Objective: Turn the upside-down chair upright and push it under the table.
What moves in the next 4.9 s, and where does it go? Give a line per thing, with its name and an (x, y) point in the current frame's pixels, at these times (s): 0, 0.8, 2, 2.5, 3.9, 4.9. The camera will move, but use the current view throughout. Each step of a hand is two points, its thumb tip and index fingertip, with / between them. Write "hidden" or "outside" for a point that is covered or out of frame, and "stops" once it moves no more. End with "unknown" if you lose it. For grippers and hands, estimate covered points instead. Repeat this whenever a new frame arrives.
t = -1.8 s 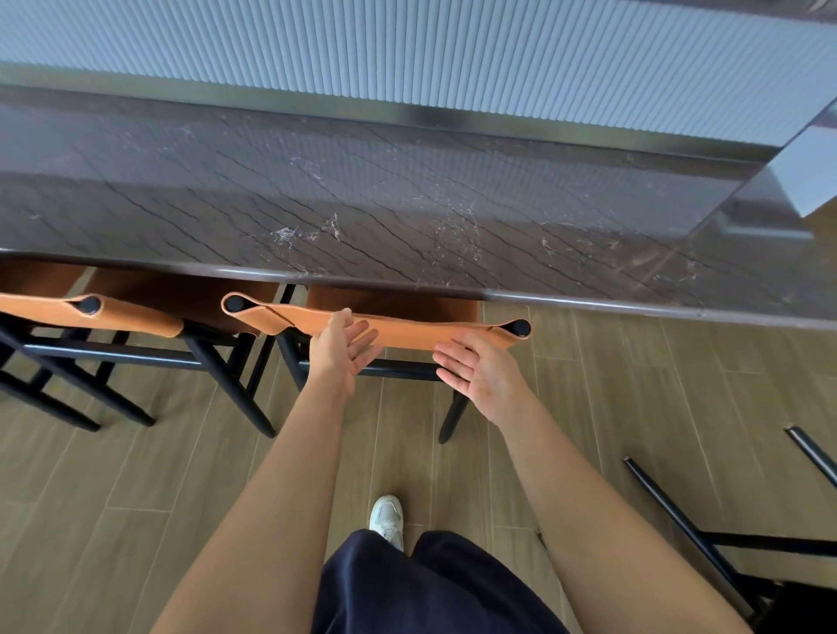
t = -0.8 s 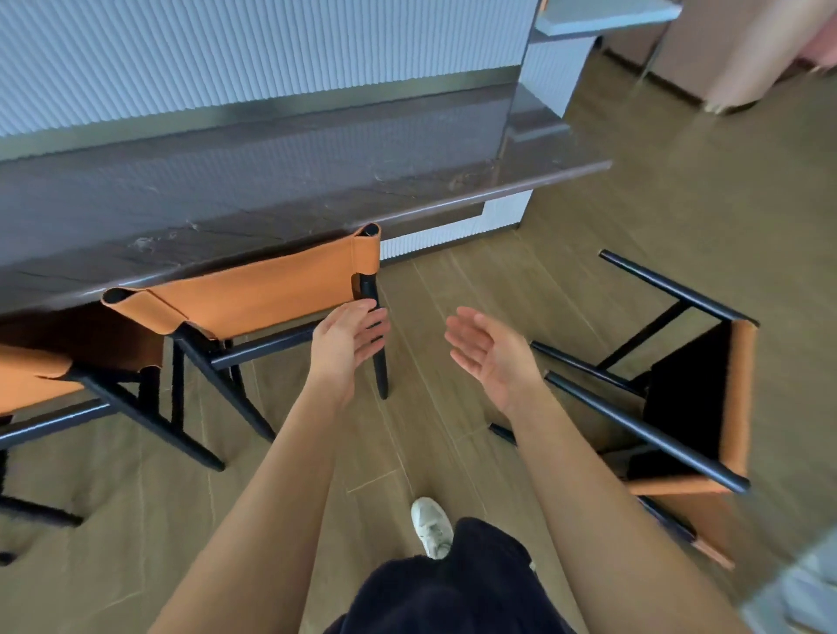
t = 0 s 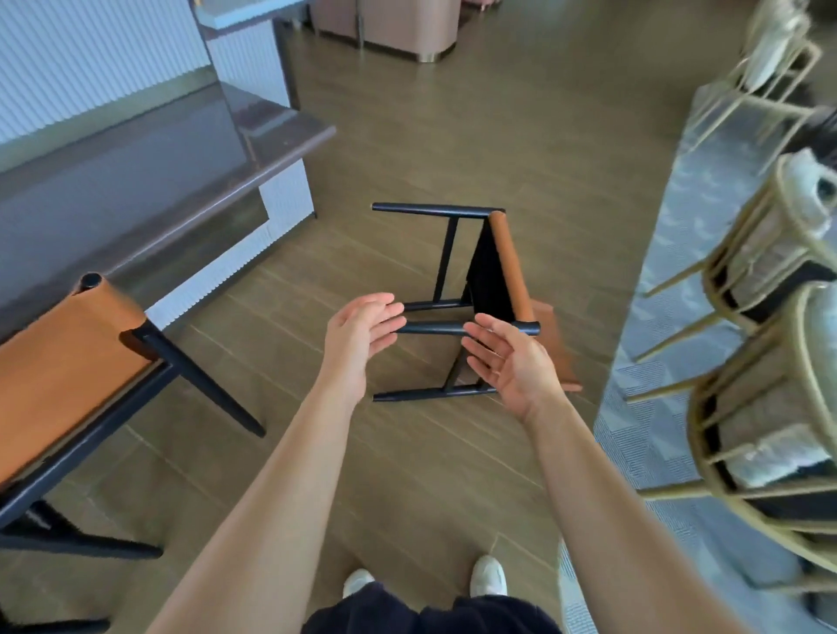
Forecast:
orange leather chair with black legs: (494, 303) (494, 303) (494, 303) (494, 303) (494, 303) (517, 332)
left hand: (386, 306)/(400, 297) (610, 275)/(620, 269) (661, 214)/(671, 211) (639, 239)/(648, 237) (573, 338)/(578, 336) (554, 347)/(562, 352)
right hand: (498, 325)/(480, 319) (701, 307)/(682, 299) (703, 230)/(694, 223) (669, 258)/(661, 253) (575, 341)/(571, 341) (573, 356)/(571, 353)

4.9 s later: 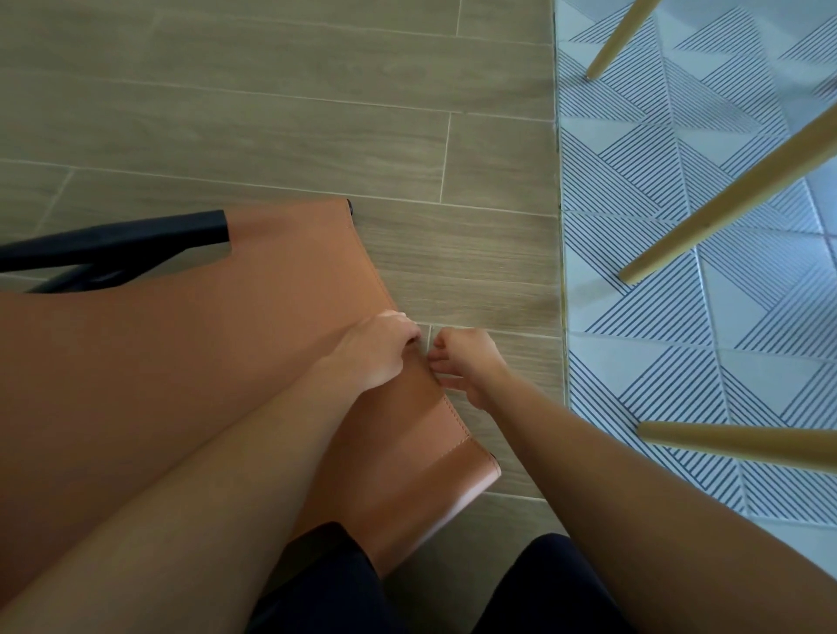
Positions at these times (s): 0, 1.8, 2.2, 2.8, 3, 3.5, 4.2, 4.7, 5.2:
left hand: (382, 345)/(415, 342) (185, 193)/(264, 199) unknown
right hand: (445, 353)/(434, 352) (272, 314)/(186, 264) unknown

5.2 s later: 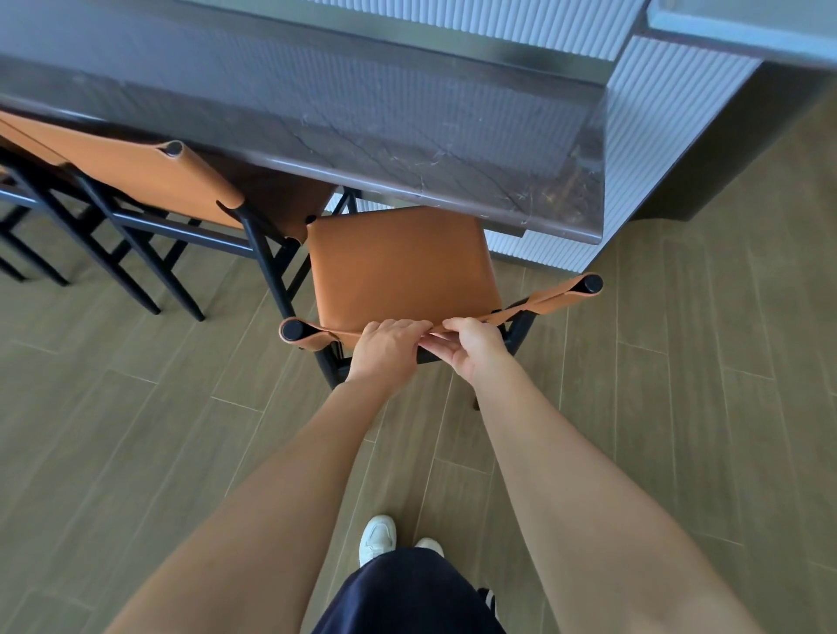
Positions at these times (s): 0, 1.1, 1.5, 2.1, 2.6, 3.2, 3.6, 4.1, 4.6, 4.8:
orange leather chair with black legs: (412, 294) (403, 293) (413, 288) (423, 273) (414, 261) (410, 242) (421, 237) (411, 242) (424, 223) (426, 222)
left hand: (410, 334)/(429, 316) (389, 315)/(399, 327) (391, 301)/(382, 310) (387, 295)/(375, 296) (386, 284)/(376, 275) (390, 248)/(381, 236) (388, 222)/(382, 210) (377, 224)/(375, 212) (374, 194)/(374, 184) (381, 198)/(381, 189)
right hand: (439, 332)/(446, 320) (463, 313)/(458, 327) (479, 280)/(484, 298) (474, 285)/(474, 279) (477, 275)/(477, 263) (491, 247)/(496, 234) (495, 226)/(503, 214) (484, 231)/(492, 222) (476, 214)/(487, 210) (474, 215)/(483, 209)

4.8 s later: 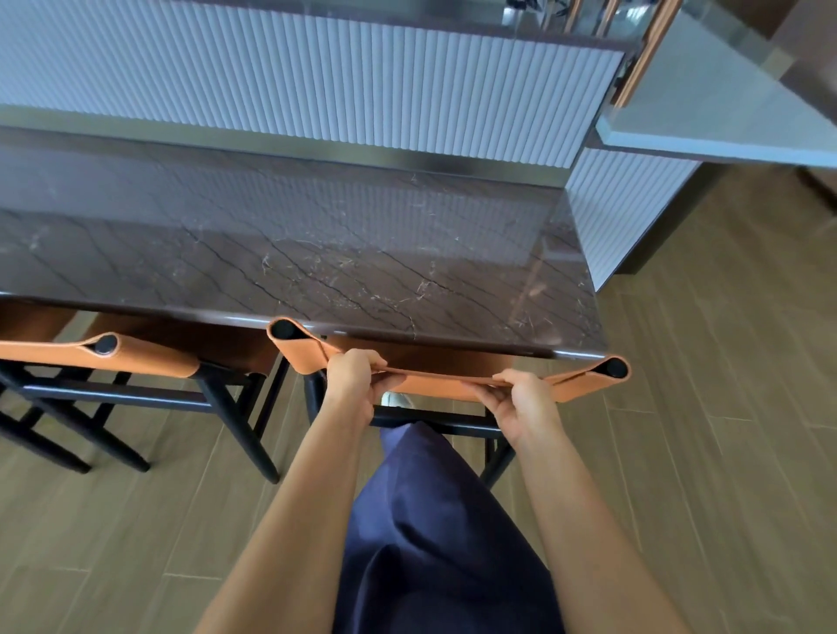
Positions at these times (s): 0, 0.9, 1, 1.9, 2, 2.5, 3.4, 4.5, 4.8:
orange leather chair with black legs: (434, 386) (420, 393) (420, 392) (409, 399) (404, 396) (395, 392) (405, 399) stops
left hand: (379, 370)/(377, 358) (366, 377)/(363, 364) (364, 377)/(362, 364) (317, 392)/(312, 378) (313, 388)/(307, 373) (309, 370)/(305, 359) (308, 439)/(312, 427) outside outside
right hand: (491, 377)/(497, 366) (466, 380)/(470, 373) (465, 377)/(466, 373) (480, 395)/(485, 381) (473, 391)/(480, 378) (462, 377)/(469, 369) (548, 411)/(511, 426) (189, 596)/(145, 608) (56, 560)/(22, 565)

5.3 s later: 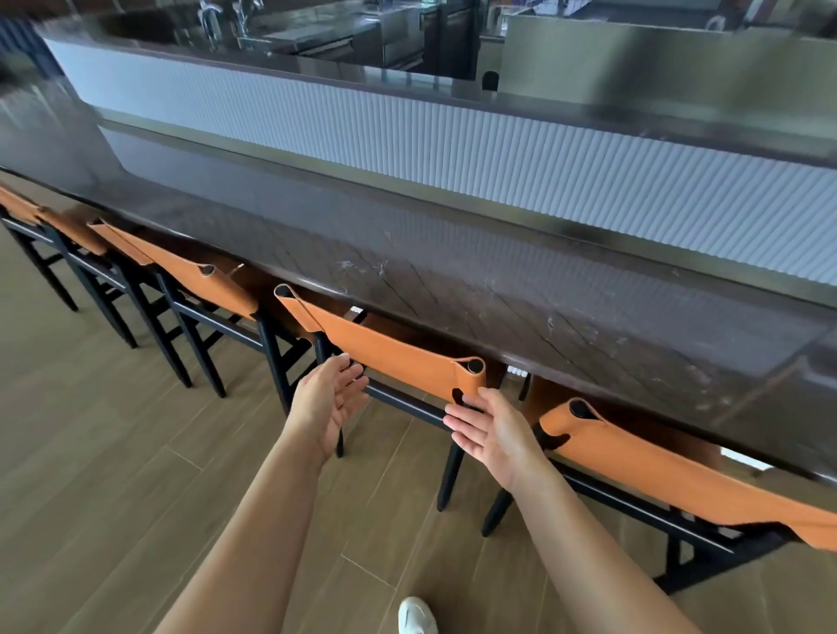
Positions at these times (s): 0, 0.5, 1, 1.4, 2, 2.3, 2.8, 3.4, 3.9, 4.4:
orange leather chair with black legs: (390, 363) (390, 363) (391, 369) (401, 380) (397, 383) (401, 388) (407, 379) (403, 383) (406, 382) (417, 383)
left hand: (346, 358)/(349, 358) (358, 317)/(359, 327) (340, 312)/(343, 316) (351, 335)/(351, 328) (345, 333)/(347, 328) (347, 337)/(348, 332) (356, 327)/(356, 319) (349, 331)/(349, 323) (354, 325)/(353, 317) (325, 305)/(332, 310)
right hand: (477, 391)/(458, 397) (439, 344)/(437, 356) (432, 356)/(438, 354) (450, 377)/(463, 372) (446, 376)/(459, 370) (447, 384)/(458, 379) (453, 369)/(464, 364) (451, 369)/(460, 364) (450, 361)/(458, 361) (434, 347)/(417, 358)

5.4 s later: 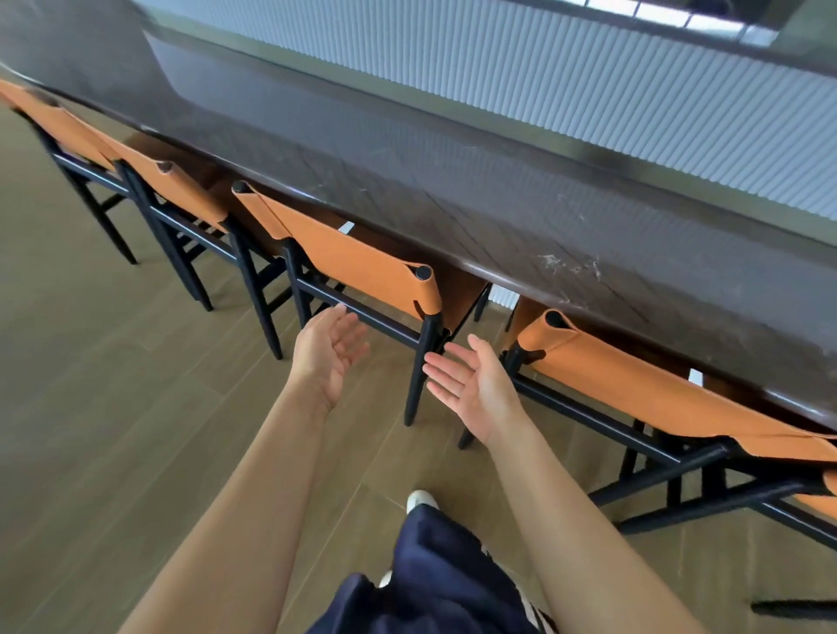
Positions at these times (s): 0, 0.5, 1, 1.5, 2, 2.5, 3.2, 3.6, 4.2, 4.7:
orange leather chair with black legs: (356, 272) (356, 272) (356, 272) (365, 284) (364, 288) (372, 263) (364, 257) stops
left hand: (343, 307)/(341, 306) (309, 224)/(311, 233) (304, 201)/(304, 210) (301, 206)/(305, 218) (304, 229)/(308, 226) (318, 211)/(319, 204) (318, 213)/(320, 215) (285, 199)/(294, 208) (161, 199)/(177, 204) (40, 166)/(59, 170)
right hand: (466, 335)/(439, 342) (393, 253)/(383, 274) (377, 239)/(374, 259) (385, 257)/(391, 263) (392, 274)/(410, 274) (410, 254)/(426, 253) (411, 261)/(420, 266) (394, 253)/(382, 266) (274, 227)/(263, 238) (149, 207)/(143, 216)

